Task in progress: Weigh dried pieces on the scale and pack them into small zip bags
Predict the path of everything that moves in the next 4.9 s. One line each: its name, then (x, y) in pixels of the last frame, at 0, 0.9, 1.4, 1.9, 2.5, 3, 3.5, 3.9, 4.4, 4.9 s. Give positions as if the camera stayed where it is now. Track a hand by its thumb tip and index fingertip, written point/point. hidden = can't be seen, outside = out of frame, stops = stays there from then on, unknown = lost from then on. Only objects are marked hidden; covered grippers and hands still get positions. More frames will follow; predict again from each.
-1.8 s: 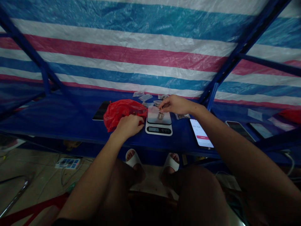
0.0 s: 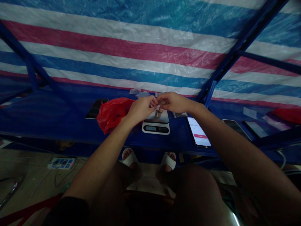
left hand: (155, 108)/(158, 106) (153, 107)/(155, 110) (153, 108)/(154, 112) (129, 113)/(133, 115) (129, 119)/(133, 119) (130, 117)/(134, 118) (130, 116)/(133, 119) (137, 105)/(140, 106) (160, 108)/(161, 108) (161, 108)/(164, 108)
right hand: (161, 108)/(154, 107) (159, 105)/(153, 101) (159, 107)/(153, 102) (168, 104)/(163, 103) (167, 108)/(162, 107) (167, 110)/(161, 109) (168, 111)/(163, 110) (167, 109)/(163, 108) (165, 109)/(162, 106) (165, 110)/(162, 107)

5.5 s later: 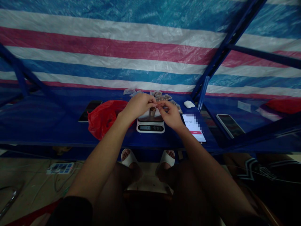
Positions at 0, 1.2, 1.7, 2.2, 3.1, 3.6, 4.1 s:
red plastic bag: (105, 117) (105, 117) (110, 126) (107, 121) (113, 115) (111, 114) (108, 116)
left hand: (154, 105)/(157, 105) (134, 106)/(137, 107) (116, 114)/(122, 115) unknown
right hand: (157, 108)/(155, 105) (159, 107)/(155, 105) (122, 117)/(116, 120) (131, 117)/(129, 119) (124, 127)/(123, 126) (128, 124)/(125, 128) (126, 125)/(121, 127)

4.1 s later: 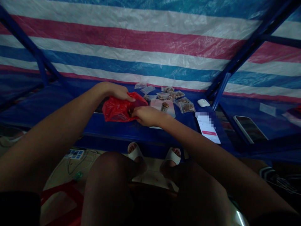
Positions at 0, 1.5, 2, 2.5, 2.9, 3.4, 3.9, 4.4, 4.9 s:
red plastic bag: (121, 109) (127, 114) (129, 113) (136, 113) (130, 111) (122, 109) stops
right hand: (138, 118)/(133, 121) (134, 114)/(132, 110) (139, 104)/(136, 104) (141, 103)/(137, 105) (146, 98)/(141, 98) (168, 102)/(163, 102) (167, 102)/(162, 103) (167, 100)/(163, 100) (165, 103)/(162, 103)

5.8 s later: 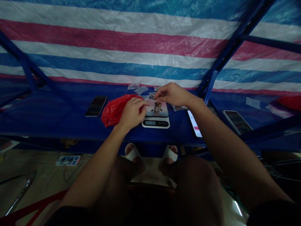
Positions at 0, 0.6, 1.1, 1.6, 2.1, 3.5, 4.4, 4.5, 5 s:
red plastic bag: (114, 110) (114, 110) (124, 115) (116, 111) stops
left hand: (145, 107)/(149, 107) (144, 107)/(149, 106) (116, 99)/(122, 94) (142, 105)/(144, 103) (152, 110)/(152, 111) (154, 104)/(158, 103) (155, 105)/(158, 104) (155, 106)/(157, 104) (150, 97)/(159, 89)
right hand: (156, 101)/(154, 100) (155, 100)/(154, 98) (129, 105)/(124, 108) (155, 94)/(155, 96) (163, 109)/(162, 111) (163, 104)/(159, 105) (162, 105)/(160, 106) (162, 105)/(160, 107) (156, 110)/(159, 101)

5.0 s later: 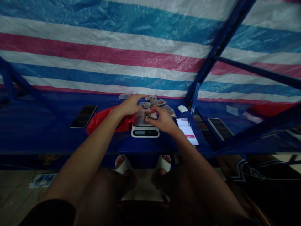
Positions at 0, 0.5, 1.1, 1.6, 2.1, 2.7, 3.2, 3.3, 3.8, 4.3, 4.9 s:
small metal cup: (148, 116) (148, 114) (153, 111) (151, 108) (147, 111) (145, 114) (146, 113) (147, 111) (145, 105) (147, 103) (151, 104)
small clear zip bag: hidden (142, 93) (132, 99) (137, 108) (138, 114) (138, 116) (139, 115) (141, 113) (140, 108) (142, 104) (142, 104)
left hand: (139, 107)/(147, 100) (145, 89)/(145, 88) (137, 97)/(136, 91) (141, 113)/(142, 100) (143, 119)/(142, 106) (145, 121)/(145, 109) (146, 120)/(148, 112) (147, 119)/(148, 110) (147, 112)/(147, 102) (149, 111)/(148, 102) (144, 106)/(145, 100)
right hand: (144, 120)/(147, 111) (145, 116)/(146, 112) (150, 115)/(150, 109) (147, 113)/(149, 105) (145, 116)/(141, 107) (145, 119)/(143, 112) (147, 116)/(140, 109) (146, 115)/(141, 106) (140, 105)/(141, 100) (142, 102)/(144, 95) (147, 97)/(149, 96)

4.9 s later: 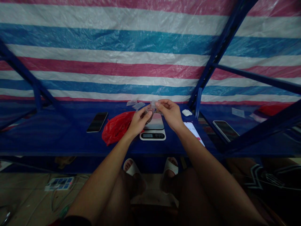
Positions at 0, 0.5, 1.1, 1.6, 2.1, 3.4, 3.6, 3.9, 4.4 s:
small metal cup: (159, 109) (156, 122) hidden hidden hidden hidden hidden hidden hidden
small clear zip bag: (150, 110) (142, 114) (149, 118) (149, 117) (150, 117) (153, 116) (152, 117) (154, 119) (155, 120)
left hand: (153, 111)/(153, 106) (146, 106)/(145, 106) (152, 113)/(150, 113) (149, 110)/(148, 113) (153, 112)/(151, 112) (150, 110)/(148, 110) (151, 110)/(149, 112) (155, 112)/(153, 113) (156, 113)/(153, 115)
right hand: (155, 103)/(156, 102) (154, 120)/(153, 115) (152, 115)/(152, 115) (153, 112)/(154, 115) (154, 111)/(156, 114) (156, 110)/(157, 113) (154, 112)/(155, 114) (153, 113)/(155, 116) (154, 113)/(156, 116)

